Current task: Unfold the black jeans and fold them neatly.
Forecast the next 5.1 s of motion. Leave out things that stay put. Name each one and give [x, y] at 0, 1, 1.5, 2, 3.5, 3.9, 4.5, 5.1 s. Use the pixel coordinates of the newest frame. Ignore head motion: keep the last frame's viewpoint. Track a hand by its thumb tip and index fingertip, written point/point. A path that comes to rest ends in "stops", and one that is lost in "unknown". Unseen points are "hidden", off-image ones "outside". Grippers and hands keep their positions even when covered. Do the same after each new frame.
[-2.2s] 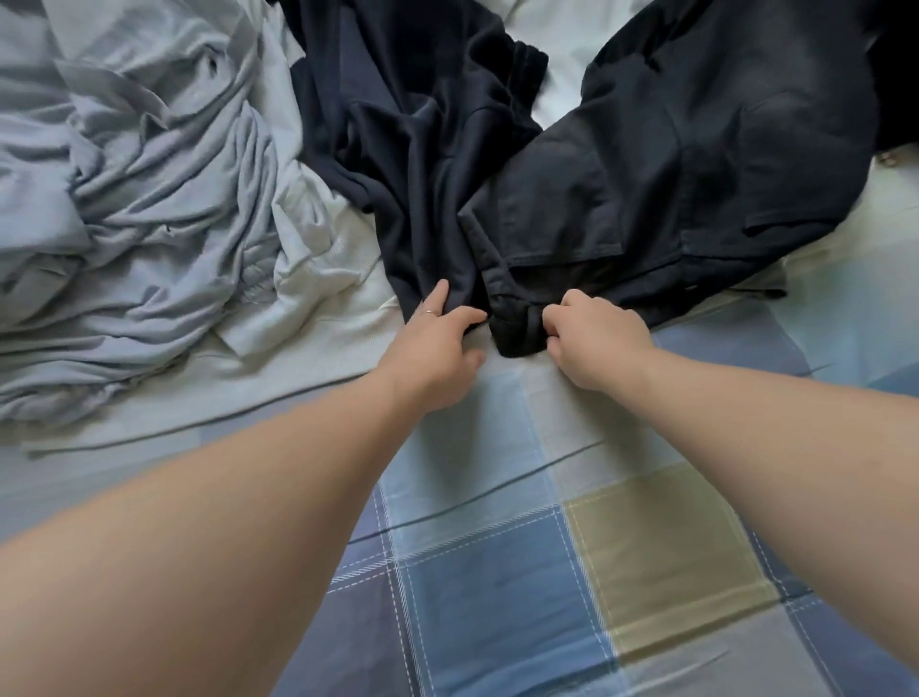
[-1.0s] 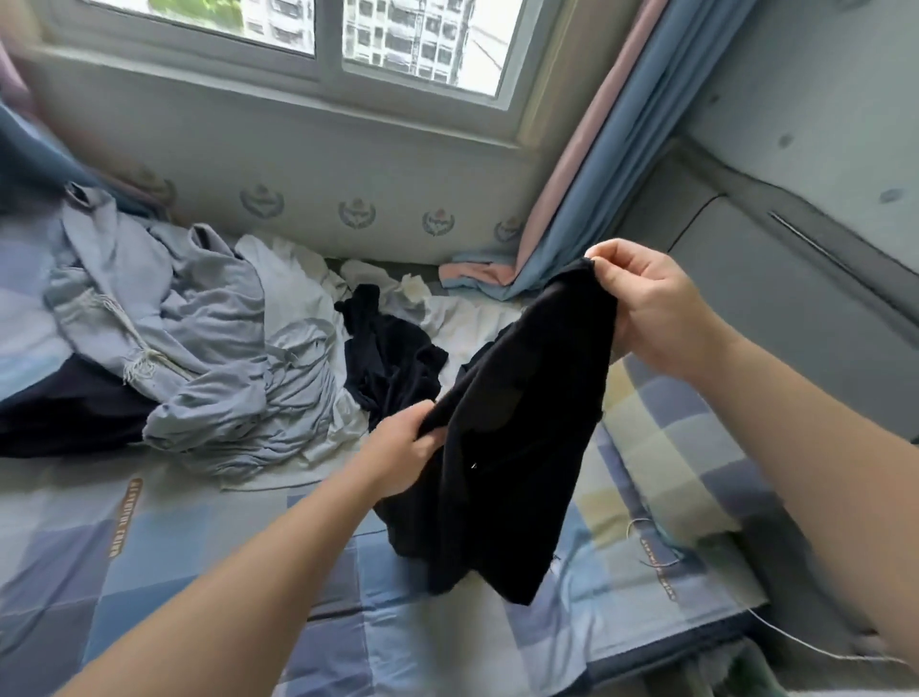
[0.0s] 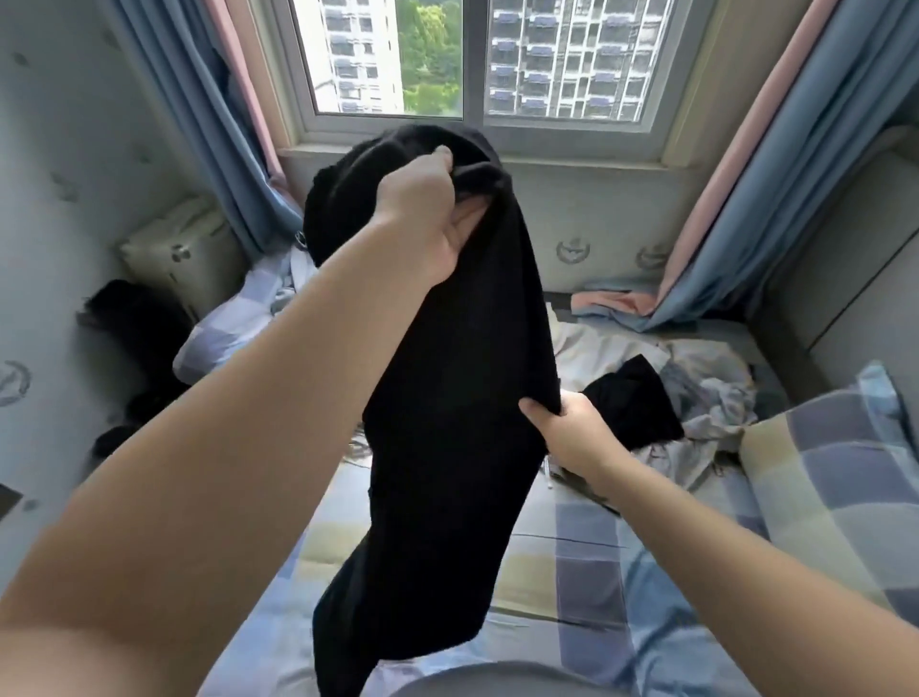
black jeans: [445, 417] [551, 520] [494, 468] [589, 463] [548, 508] [552, 501] [624, 514] [505, 500]
left hand: [449, 160]/[461, 164] [558, 369]/[556, 396] [434, 344]/[432, 364] [559, 471]/[560, 480] [528, 374]/[541, 369] [535, 387]/[517, 372] [561, 478]/[554, 496] [517, 427]/[529, 418]
right hand: [522, 396]/[511, 403] [581, 553]/[570, 512] [610, 471]/[610, 484] [645, 329]/[627, 319] [610, 495]/[619, 506] [619, 464]/[610, 475] [714, 385]/[696, 387] [600, 445]/[620, 408]

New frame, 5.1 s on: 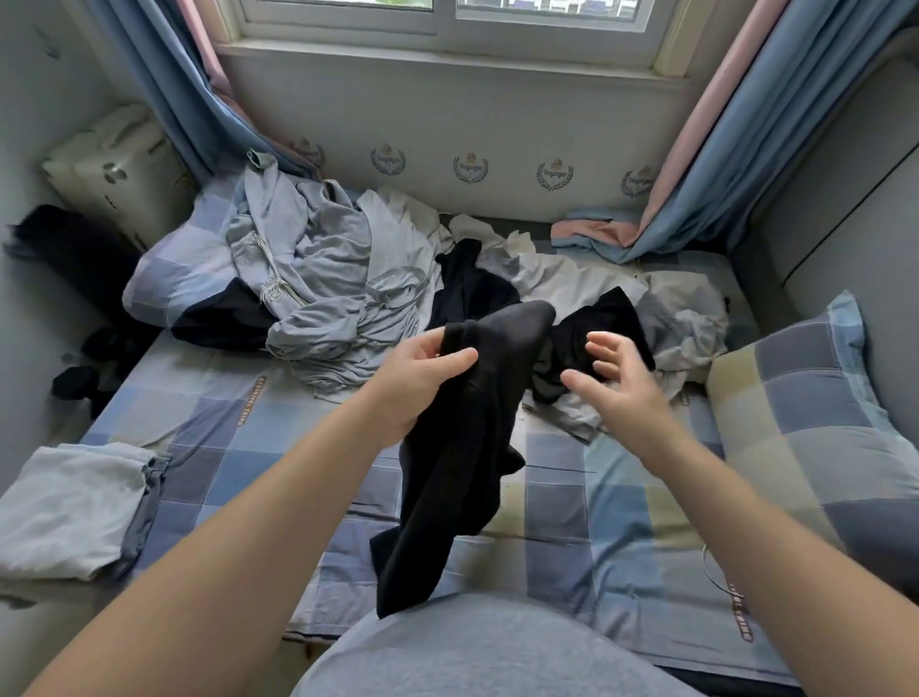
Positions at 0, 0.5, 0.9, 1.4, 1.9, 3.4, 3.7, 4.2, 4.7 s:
black jeans: [459, 431] [457, 420] [547, 467] [463, 425] [523, 420] [471, 418] [462, 303] outside outside
left hand: [473, 356]/[486, 346] [433, 353]/[438, 308] [537, 431]/[521, 385] [423, 303]/[450, 314] [449, 387]/[455, 402] [493, 298]/[471, 304] [402, 97]/[399, 84] outside outside
right hand: [561, 373]/[585, 336] [536, 395]/[538, 416] [569, 328]/[562, 356] [541, 406]/[566, 399] [589, 352]/[586, 340] [516, 344]/[518, 325] [501, 89]/[480, 92] unknown

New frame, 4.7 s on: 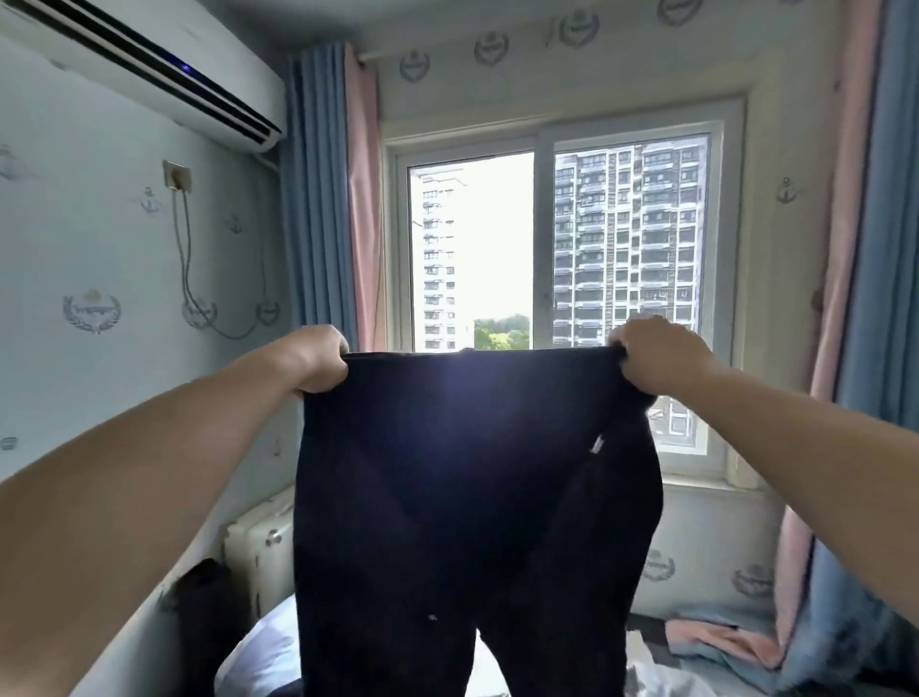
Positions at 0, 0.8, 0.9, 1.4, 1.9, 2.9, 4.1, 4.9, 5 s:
black jeans: [477, 510] [404, 560] [396, 551] [369, 514] [374, 580] [352, 561] outside [480, 693] [479, 668]
left hand: [328, 368]/[341, 381] [278, 417]/[299, 427] [282, 404]/[302, 405] [284, 362]/[279, 370] [295, 464]/[297, 471] [370, 439]/[373, 428] [106, 167]/[157, 204] [420, 487]/[424, 493] [437, 524]/[437, 527]
right hand: [635, 358]/[618, 362] [591, 421]/[576, 420] [583, 407]/[569, 410] [541, 365]/[559, 371] [523, 451]/[514, 450] [433, 427]/[489, 416] [553, 57]/[554, 123] [563, 497]/[565, 498] [551, 531]/[551, 536]

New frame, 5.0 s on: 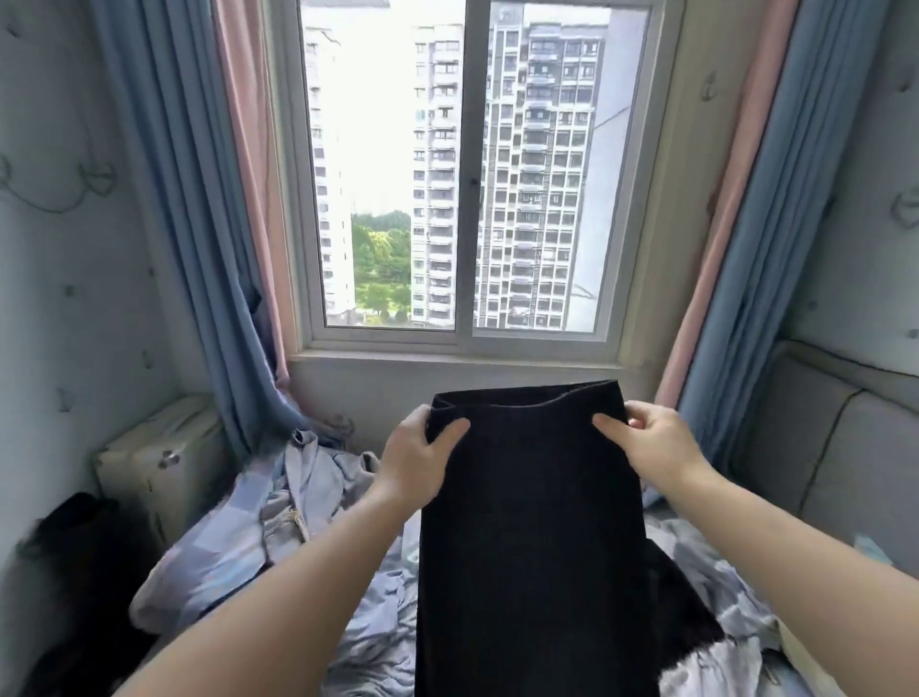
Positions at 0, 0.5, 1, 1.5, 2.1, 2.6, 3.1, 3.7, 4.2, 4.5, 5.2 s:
black jeans: [534, 546] [458, 596] outside outside outside outside outside outside outside outside outside
left hand: [467, 421]/[464, 424] [428, 525]/[427, 526] [444, 681]/[438, 651] outside outside outside outside outside unknown
right hand: [589, 414]/[587, 419] [501, 530]/[497, 532] [487, 682]/[504, 644] outside outside outside outside outside unknown

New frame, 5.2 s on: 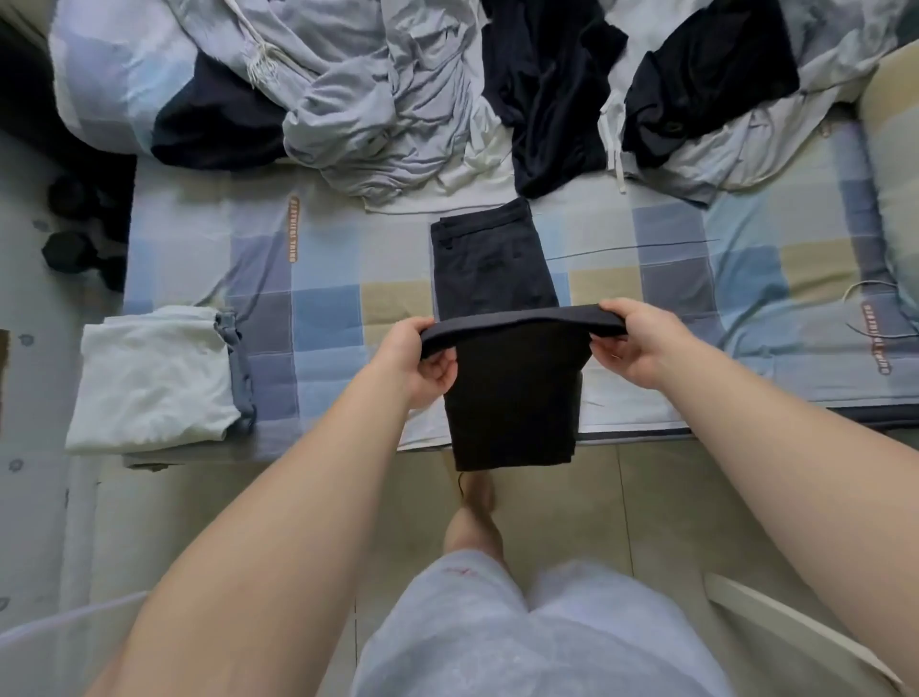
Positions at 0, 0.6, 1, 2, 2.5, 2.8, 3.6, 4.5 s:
black jeans: [505, 338] [501, 320] [501, 317] [512, 358] [506, 312] [503, 328] [501, 329] [357, 383]
left hand: [440, 326]/[449, 334] [457, 243]/[459, 255] [473, 368]/[446, 362] [486, 429]/[479, 438] [455, 272]/[466, 281] [493, 334]/[481, 306] [473, 322]/[436, 312] [254, 349]/[278, 372]
right hand: [596, 306]/[597, 313] [541, 246]/[546, 250] [537, 352]/[557, 345] [578, 423]/[587, 428] [552, 266]/[546, 274] [511, 321]/[517, 293] [534, 316]/[557, 304] [402, 325]/[415, 323]

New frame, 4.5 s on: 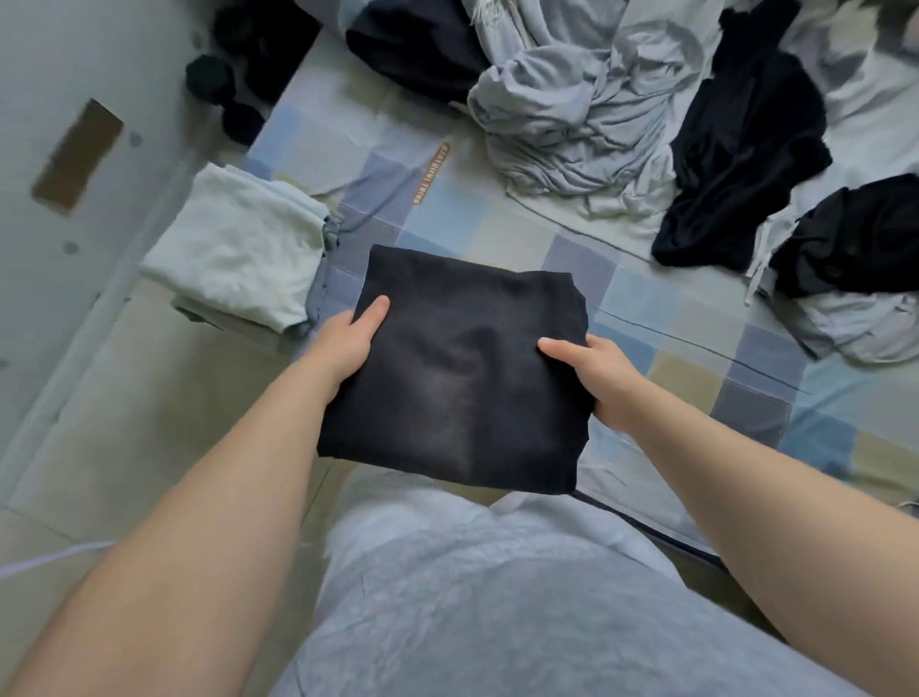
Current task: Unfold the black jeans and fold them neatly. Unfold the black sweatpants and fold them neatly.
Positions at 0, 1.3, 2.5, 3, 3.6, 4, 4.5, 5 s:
black jeans: [462, 371] [231, 227] [240, 237] [240, 237] [240, 237] hidden hidden hidden
black sweatpants: [744, 144] [744, 144] [744, 144] [744, 144] [744, 144] [744, 144] [744, 144] [728, 161]
left hand: [388, 289]/[385, 316] [178, 182]/[179, 190] [227, 209]/[234, 195] [296, 87]/[310, 56] [660, 255]/[655, 209] [745, 278]/[745, 247] [708, 219]/[728, 179] [693, 192]/[696, 182]
right hand: [536, 341]/[540, 341] [277, 237]/[295, 233] [237, 240]/[271, 211] [342, 189]/[383, 139] [749, 360]/[793, 304] [809, 375]/[859, 342] [725, 283]/[764, 258] [678, 237]/[706, 222]

